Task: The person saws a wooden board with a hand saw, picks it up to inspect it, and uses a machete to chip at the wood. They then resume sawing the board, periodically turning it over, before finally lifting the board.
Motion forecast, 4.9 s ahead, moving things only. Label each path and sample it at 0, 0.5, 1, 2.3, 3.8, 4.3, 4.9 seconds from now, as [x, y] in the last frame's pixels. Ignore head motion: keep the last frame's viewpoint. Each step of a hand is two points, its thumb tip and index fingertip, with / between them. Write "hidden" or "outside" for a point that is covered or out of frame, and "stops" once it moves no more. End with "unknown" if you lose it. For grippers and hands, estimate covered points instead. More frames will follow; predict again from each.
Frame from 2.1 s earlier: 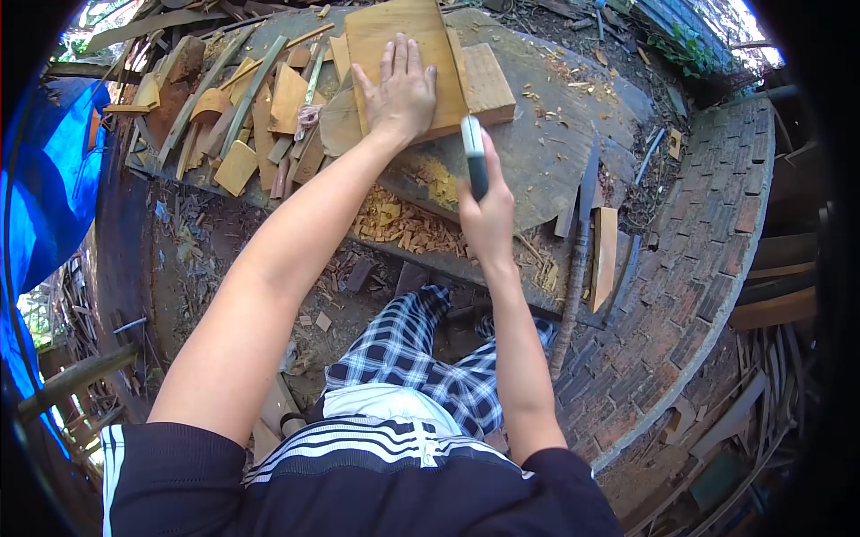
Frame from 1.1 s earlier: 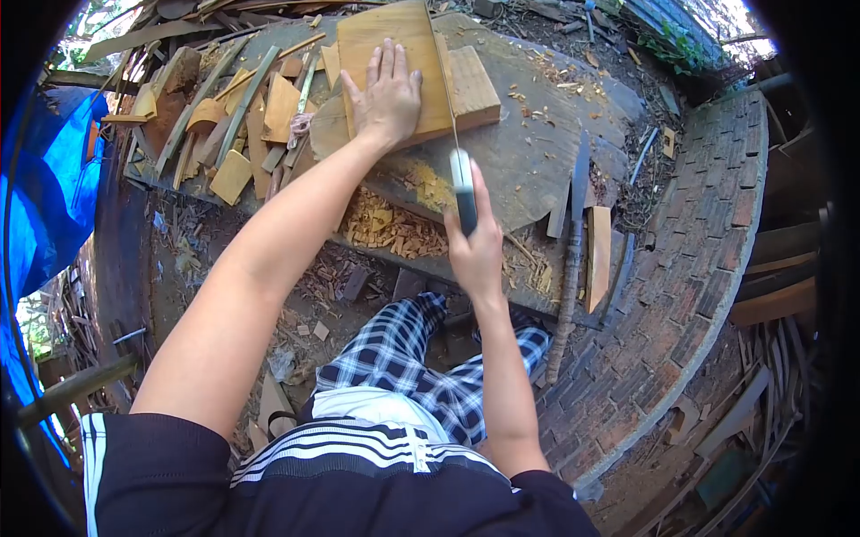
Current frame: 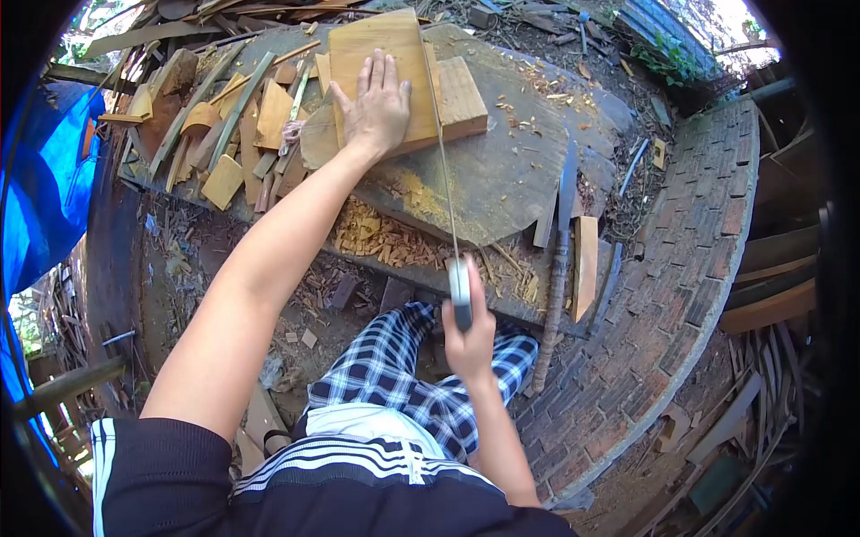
hand saw with black and white handle: [451, 226] [447, 190] [442, 141] [449, 207] [439, 156] [438, 136] [437, 132]
left hand: [405, 83]/[387, 56] [404, 82]/[386, 55] [403, 80]/[388, 52] [405, 82]/[390, 54] [407, 85]/[397, 56] [406, 84]/[398, 56] [412, 88]/[407, 59]
right hand: [453, 302]/[475, 254] [447, 267]/[469, 218] [442, 222]/[465, 172] [449, 284]/[470, 235] [436, 231]/[462, 182] [433, 214]/[459, 164] [425, 211]/[457, 161]

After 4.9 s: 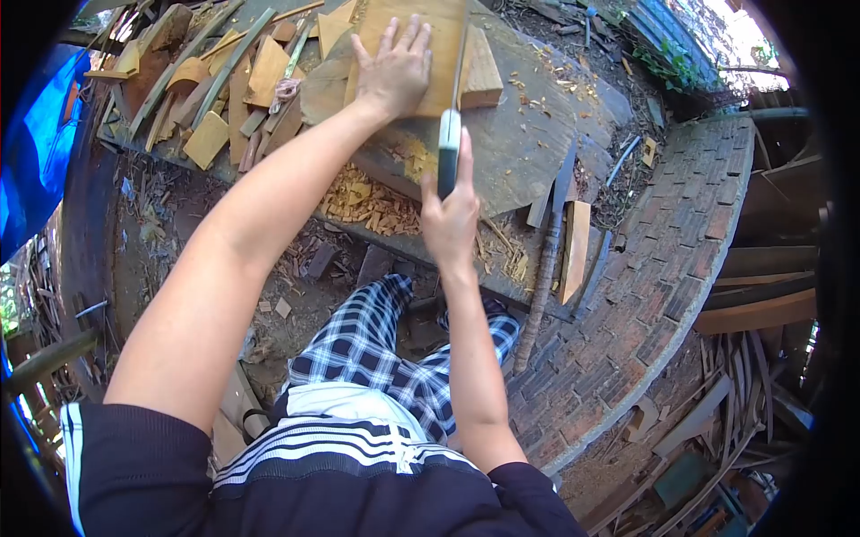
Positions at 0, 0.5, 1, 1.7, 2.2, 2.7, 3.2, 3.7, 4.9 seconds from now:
hand saw with black and white handle: [454, 97] [458, 82] [456, 94] [462, 225] [460, 216] [461, 193] [454, 101] [452, 79] [453, 100]
flat yellowish wooden board: [407, 51] [394, 45] [398, 55] [398, 52] [398, 52] [398, 52] [406, 50] [385, 52] [398, 55]
left hand: [427, 52]/[425, 23] [428, 48]/[414, 19] stops
right hand: [432, 177]/[471, 129] [443, 162]/[473, 113] [445, 173]/[476, 121] [448, 302]/[480, 254] [445, 307]/[476, 255] [448, 287]/[476, 234] [433, 180]/[472, 130] [452, 163]/[477, 108] [438, 179]/[469, 127]

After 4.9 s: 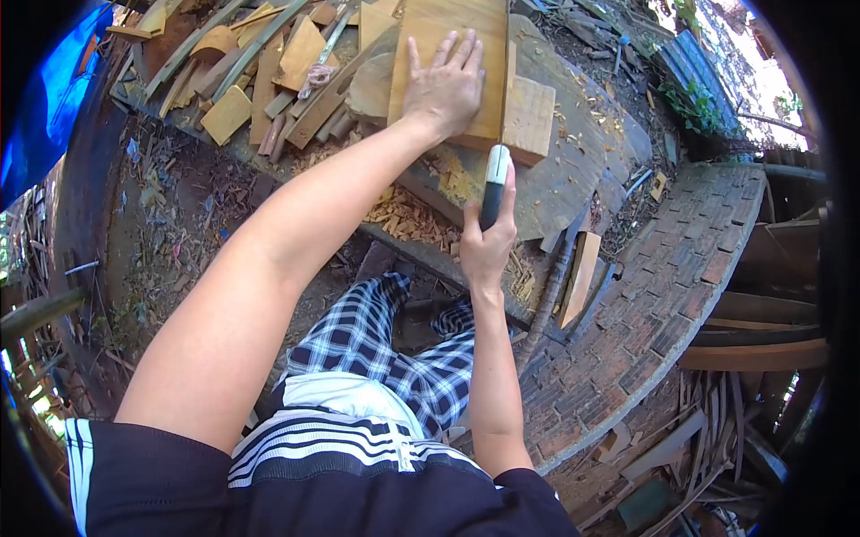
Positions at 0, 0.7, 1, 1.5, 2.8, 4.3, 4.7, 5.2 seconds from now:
hand saw with black and white handle: [503, 128] [506, 123] [506, 122] [509, 190] [482, 225] [496, 189] [499, 183] [484, 231]
right hand: [474, 202]/[513, 157] [475, 196]/[516, 156] [476, 188]/[518, 152] [475, 259]/[517, 228] [457, 290]/[493, 258] [467, 260]/[511, 225] [469, 250]/[516, 216] [459, 302]/[496, 265]

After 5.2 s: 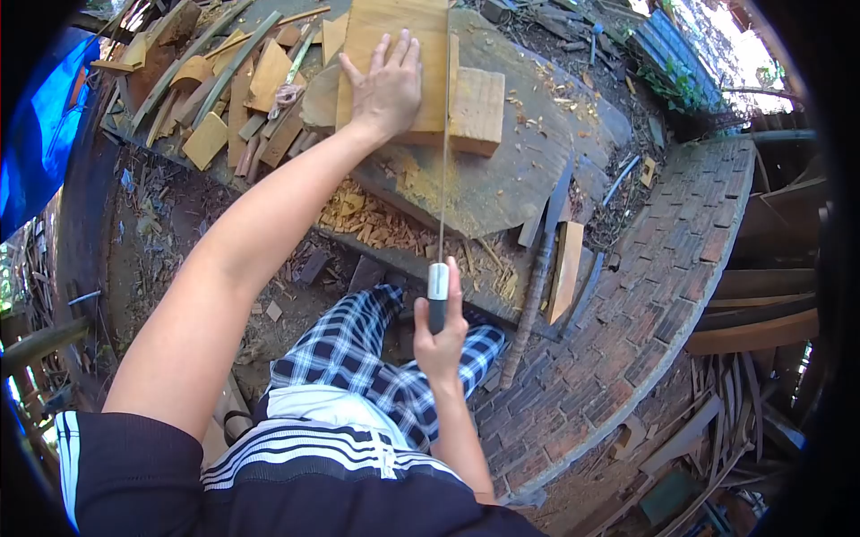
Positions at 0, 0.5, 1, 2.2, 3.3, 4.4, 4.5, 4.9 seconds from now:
hand saw with black and white handle: [442, 226] [445, 192] [447, 150] [437, 231] [443, 141] [453, 206] [450, 222] [448, 158]
left hand: [413, 64]/[411, 38] [414, 67]/[412, 39] [415, 67]/[413, 39] [415, 65]/[411, 39] [411, 65]/[407, 37] [406, 56]/[395, 30] stops
right hand: [425, 300]/[456, 258] [428, 270]/[460, 225] [425, 222]/[458, 177] [418, 305]/[456, 262] [431, 210]/[466, 160] [445, 293]/[475, 237] [447, 307]/[475, 257] [437, 245]/[467, 193]

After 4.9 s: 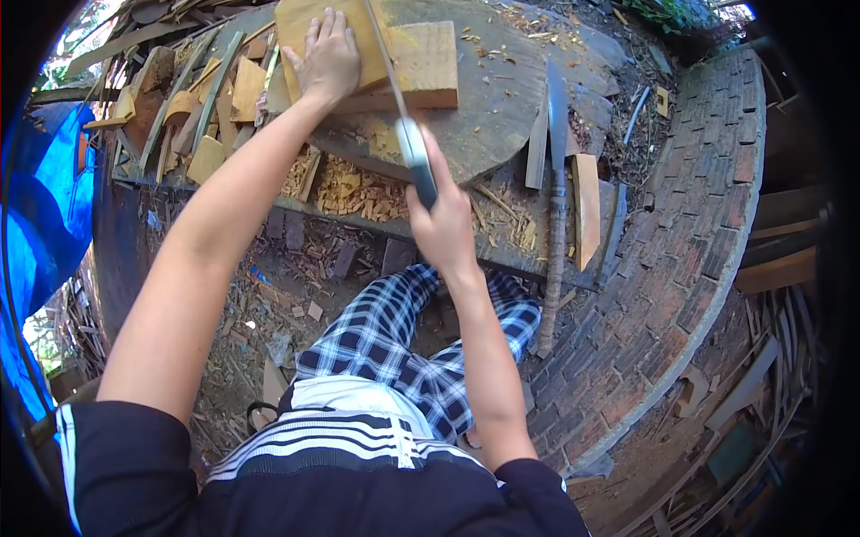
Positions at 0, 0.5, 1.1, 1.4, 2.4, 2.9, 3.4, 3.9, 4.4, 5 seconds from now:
hand saw with black and white handle: [400, 105] [419, 179] [395, 92] [408, 142] [388, 73] [385, 84] [376, 70] [401, 136] [387, 66] [404, 70]
right hand: [416, 197]/[429, 134] [433, 260]/[444, 197] [410, 181]/[427, 117] [425, 235]/[438, 167] [405, 163]/[424, 93] [390, 174]/[410, 109] [379, 163]/[402, 94] [399, 224]/[420, 167] [387, 153]/[408, 95] [396, 161]/[423, 114]

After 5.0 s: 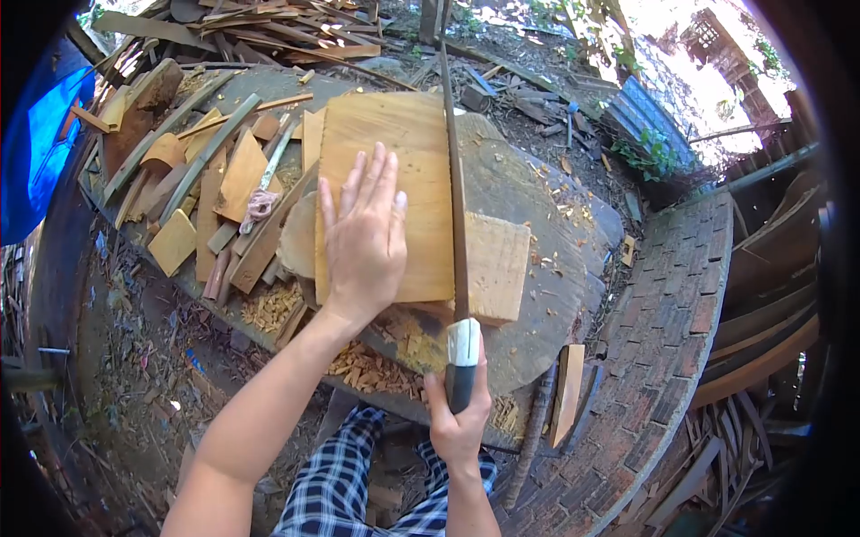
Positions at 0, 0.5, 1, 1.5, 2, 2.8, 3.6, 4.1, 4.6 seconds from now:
hand saw with black and white handle: [461, 268] [467, 271] [446, 328] [453, 312] [452, 296] [457, 319] [463, 320] [550, 347] [547, 349]
left hand: [400, 197]/[389, 155] [421, 204]/[410, 158] stops
right hand: [431, 379]/[470, 329] [444, 381]/[492, 317] [423, 433]/[468, 385] [428, 409]/[474, 353] [424, 400]/[467, 344] [434, 411]/[471, 354] [432, 412]/[484, 355] [509, 433]/[557, 402] [508, 436]/[553, 401]

